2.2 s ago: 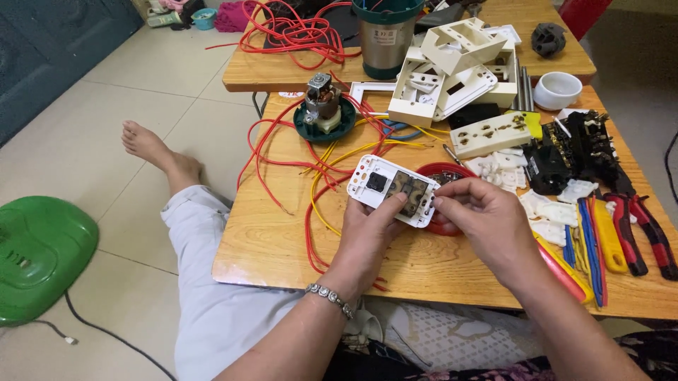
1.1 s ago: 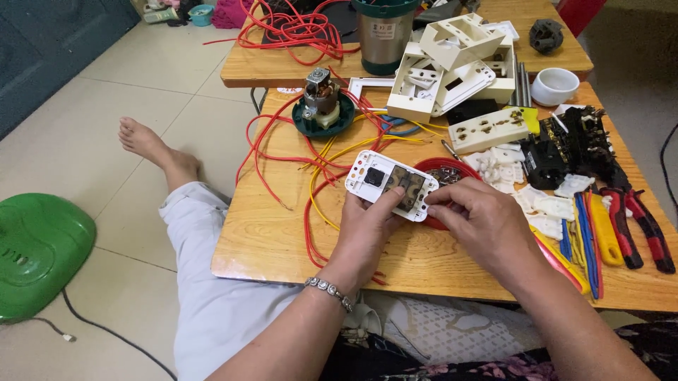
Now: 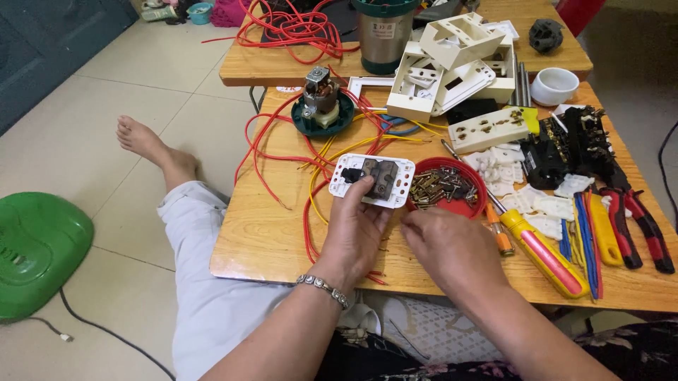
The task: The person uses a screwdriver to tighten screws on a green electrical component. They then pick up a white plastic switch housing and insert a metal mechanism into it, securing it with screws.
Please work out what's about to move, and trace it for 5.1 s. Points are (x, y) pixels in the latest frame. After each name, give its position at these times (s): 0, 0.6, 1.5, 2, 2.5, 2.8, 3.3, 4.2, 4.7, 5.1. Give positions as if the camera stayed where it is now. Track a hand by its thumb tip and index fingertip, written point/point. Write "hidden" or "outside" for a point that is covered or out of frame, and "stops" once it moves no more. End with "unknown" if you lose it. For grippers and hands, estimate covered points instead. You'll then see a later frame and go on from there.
white switch plate with grey mechanism: (371, 181) (377, 181) (382, 182) (383, 184) (387, 185) stops
left hand: (369, 173)/(362, 175) (376, 176)/(366, 175) (379, 184)/(381, 174) (379, 185)/(378, 175) (387, 190)/(383, 178) (390, 191)/(386, 178) (387, 184)/(385, 174) (379, 186)/(383, 176) (390, 190)/(386, 177) (389, 189)/(386, 175)
right hand: (411, 233)/(408, 228) (412, 238)/(413, 233) (423, 240)/(421, 227) (427, 239)/(427, 229) (427, 241)/(434, 233) (424, 241)/(429, 238) (436, 237)/(435, 237) (426, 243)/(429, 240) (420, 246)/(424, 242) (428, 234)/(428, 233)

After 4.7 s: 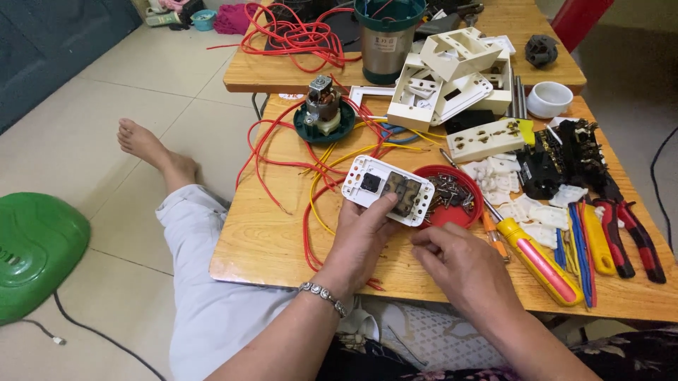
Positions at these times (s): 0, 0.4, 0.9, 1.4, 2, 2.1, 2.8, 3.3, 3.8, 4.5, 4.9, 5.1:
left hand: (388, 199)/(385, 186) (387, 197)/(384, 183) (403, 196)/(384, 177) (409, 204)/(386, 183) (405, 201)/(383, 181) (405, 201)/(382, 182) (402, 198)/(383, 180) stops
right hand: (417, 254)/(421, 250) (425, 242)/(425, 241) (432, 218)/(431, 207) (429, 214)/(435, 202) (424, 211)/(433, 202) (424, 212)/(432, 201) (429, 212)/(433, 198) (423, 213)/(425, 205) (422, 216)/(426, 211) (439, 214)/(439, 209) (438, 208)/(434, 193) (434, 207)/(437, 193)

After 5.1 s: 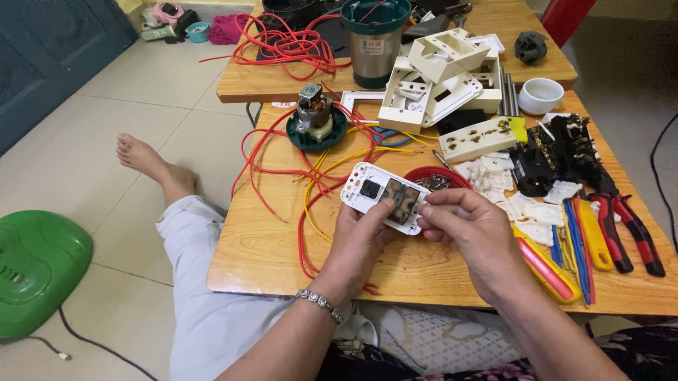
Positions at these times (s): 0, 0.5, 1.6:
right hand: (426, 213)/(428, 198) (424, 221)/(429, 216) (421, 219)/(418, 217)

